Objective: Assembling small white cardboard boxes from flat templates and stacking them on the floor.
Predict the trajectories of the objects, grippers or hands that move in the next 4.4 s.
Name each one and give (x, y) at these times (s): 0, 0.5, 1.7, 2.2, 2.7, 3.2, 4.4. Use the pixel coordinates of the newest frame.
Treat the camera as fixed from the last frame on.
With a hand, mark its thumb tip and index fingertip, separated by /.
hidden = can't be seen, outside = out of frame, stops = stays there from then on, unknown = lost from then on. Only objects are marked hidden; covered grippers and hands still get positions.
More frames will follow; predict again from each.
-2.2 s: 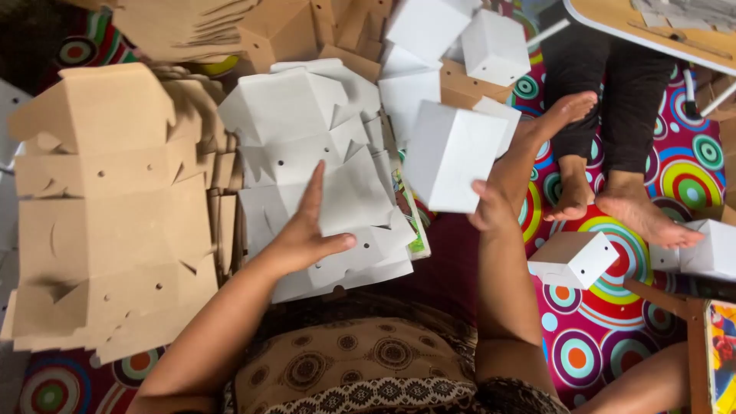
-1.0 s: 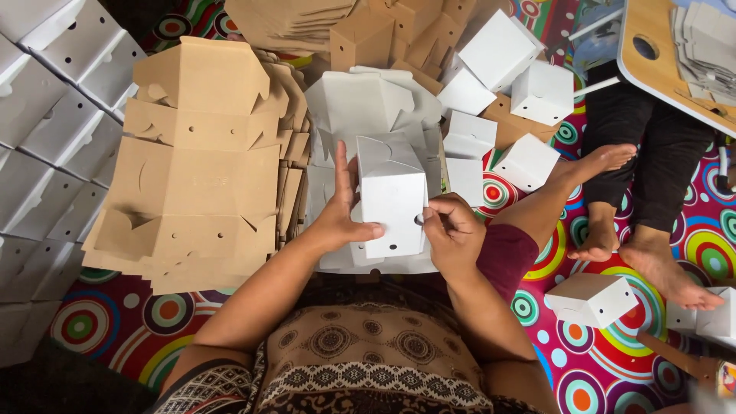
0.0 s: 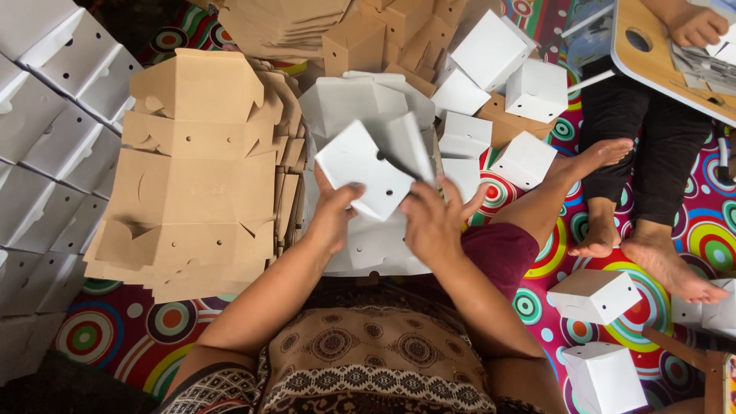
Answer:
white cardboard box: (370, 164) (365, 162) (373, 156) (362, 134) (380, 149) (389, 157) (374, 148)
white cardboard box: (593, 296) (593, 296) (593, 296) (593, 296) (593, 296) (593, 296) (625, 249)
left hand: (366, 184)/(334, 158) (330, 176)/(350, 172) (396, 231)/(332, 182) (356, 193)/(371, 185) (358, 187)/(365, 190) (307, 121)/(304, 121) (392, 228)/(392, 172)
right hand: (403, 200)/(407, 203) (429, 181)/(439, 178) (391, 187)/(394, 174) (389, 191)/(386, 195) (394, 194)/(397, 186) (389, 241)/(377, 236) (631, 271)/(643, 276)

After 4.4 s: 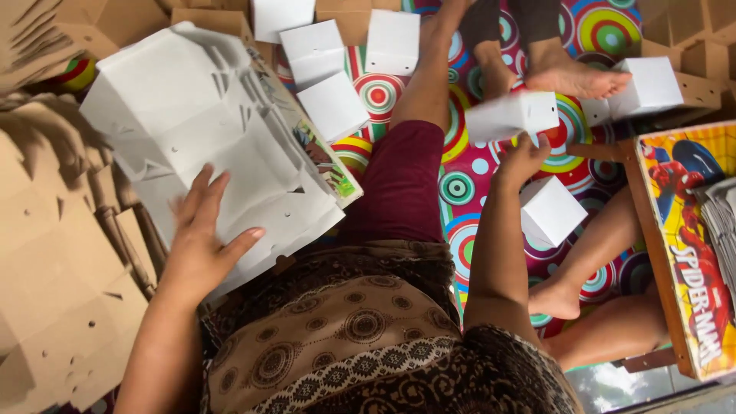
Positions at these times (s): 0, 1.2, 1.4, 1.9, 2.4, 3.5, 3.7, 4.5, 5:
white cardboard box: (513, 117) (465, 61) (465, 66) (467, 49) (460, 46) (89, 206) (94, 215) (54, 247) (117, 188)
left hand: (262, 234)/(227, 176) (271, 235)/(260, 191) (269, 236)/(260, 193) (261, 236)/(251, 191) (257, 235)/(235, 179) (83, 245)/(129, 200) (140, 241)/(157, 202) (254, 226)/(96, 257) (199, 221)/(198, 203)
right hand: (526, 135)/(539, 132) (444, 99)/(471, 56) (450, 94)/(466, 53) (469, 56)/(468, 48) (479, 46)/(481, 41) (258, 188)/(265, 190) (230, 213)/(233, 200) (190, 245)/(171, 212) (230, 207)/(227, 213)

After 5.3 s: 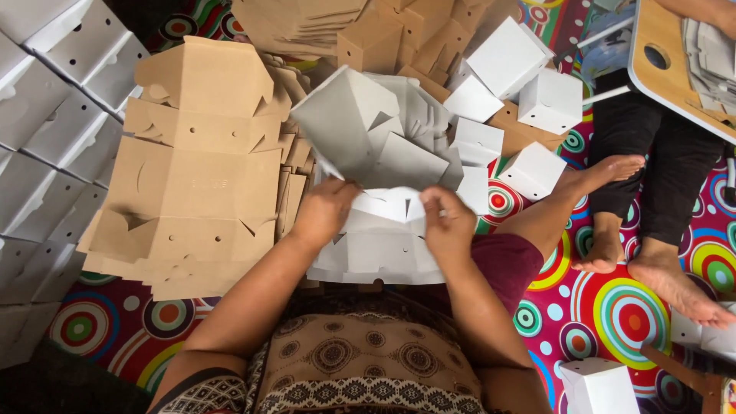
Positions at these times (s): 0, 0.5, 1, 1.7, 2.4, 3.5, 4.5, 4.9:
white cardboard box: (374, 149) (411, 166) (412, 165) (384, 256) stops
white cardboard box: (486, 176) (486, 176) (486, 176) (469, 173) (394, 194) (390, 224) (365, 172) (364, 167)
left hand: (355, 189)/(360, 189) (326, 120)/(323, 123) (366, 136)/(365, 108) (390, 246)/(386, 194) (400, 245)/(339, 155) (355, 229)/(351, 174) (303, 183)/(323, 171) (345, 203)/(286, 170)
right hand: (429, 196)/(422, 196) (446, 246)/(432, 230) (394, 260)/(393, 237) (479, 184)/(497, 186) (390, 250)/(442, 224) (469, 203)/(466, 198) (420, 227)/(419, 215) (439, 205)/(445, 207)

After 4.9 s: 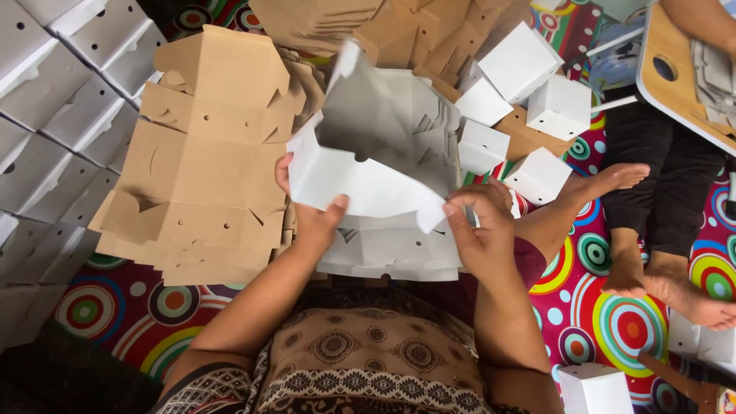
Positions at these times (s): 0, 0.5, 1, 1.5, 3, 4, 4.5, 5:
white cardboard box: (368, 161) (402, 148) (402, 161) (396, 157) (393, 117) stops
white cardboard box: (513, 202) (513, 202) (513, 202) (513, 202) (548, 138) (427, 223) (398, 223) (397, 209)
left hand: (348, 197)/(289, 161) (395, 218)/(404, 193) (382, 198)/(397, 197) (349, 172)/(352, 175) (377, 241)/(391, 194) (376, 235)/(362, 145) (378, 244)/(352, 156) (369, 238)/(355, 165)
right hand: (443, 202)/(448, 204) (400, 189)/(398, 195) (404, 205)/(404, 212) (460, 209)/(460, 210) (554, 175)/(586, 136) (443, 218)/(465, 188) (413, 247)/(411, 211) (452, 213)/(447, 211)

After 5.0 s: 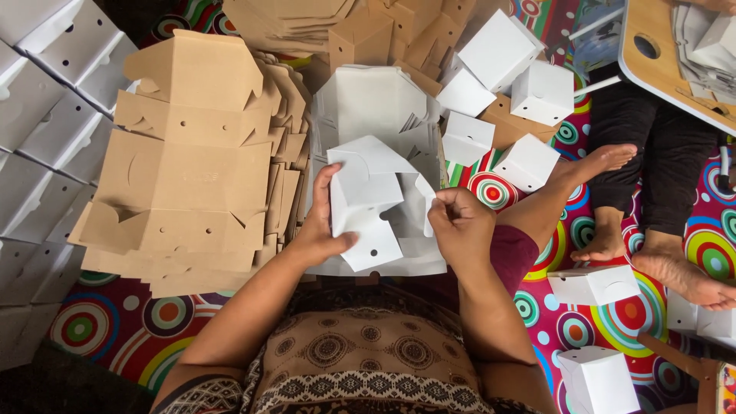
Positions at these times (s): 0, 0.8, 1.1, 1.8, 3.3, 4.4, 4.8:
white cardboard box: (374, 201) (363, 207) (374, 199) (352, 176) (357, 148) (365, 250) (365, 250)
left hand: (356, 233)/(338, 161) (357, 252)/(357, 183) (320, 200)/(329, 181) (316, 190)/(333, 179) (347, 184)/(346, 187) (396, 212)/(394, 169) (368, 249)/(370, 205)
right hand: (438, 204)/(432, 202) (418, 204)/(412, 203) (484, 180)/(483, 172) (380, 222)/(390, 211) (401, 204)/(412, 188) (549, 196)/(664, 154) (580, 273)/(611, 289)

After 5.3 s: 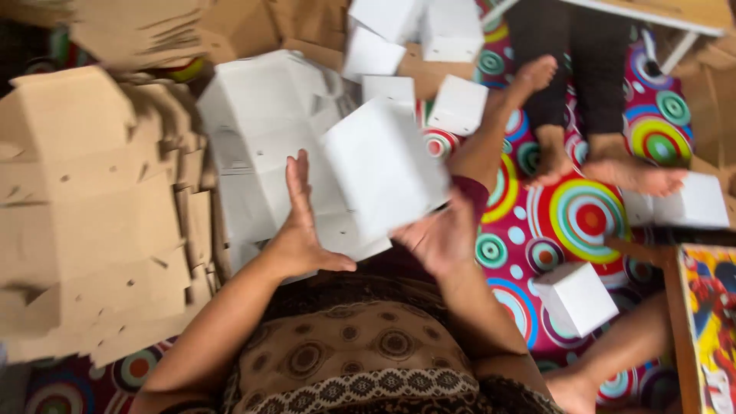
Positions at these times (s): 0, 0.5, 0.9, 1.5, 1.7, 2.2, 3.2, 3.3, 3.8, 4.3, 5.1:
white cardboard box: (385, 170) (308, 200) (303, 194) (308, 179) (268, 173) (263, 175) (291, 147) (293, 146) (296, 147) (303, 147) (321, 125)
left hand: (362, 270)/(290, 155) (312, 250)/(250, 175) (242, 227)/(262, 189) (252, 222)/(274, 198) (219, 224)/(237, 194) (220, 235)/(209, 189) (276, 198)/(281, 190) (281, 198)/(281, 194) (283, 195)/(289, 200) (220, 117)/(213, 116) (338, 212)/(328, 161)
right hand: (456, 186)/(417, 175) (340, 230)/(339, 211) (362, 183)/(385, 155) (322, 230)/(324, 220) (337, 219)/(342, 225) (325, 222)/(331, 224) (315, 198)/(317, 199) (321, 200)/(322, 201) (327, 196)/(329, 197) (301, 263)/(295, 258) (586, 237)/(637, 252)

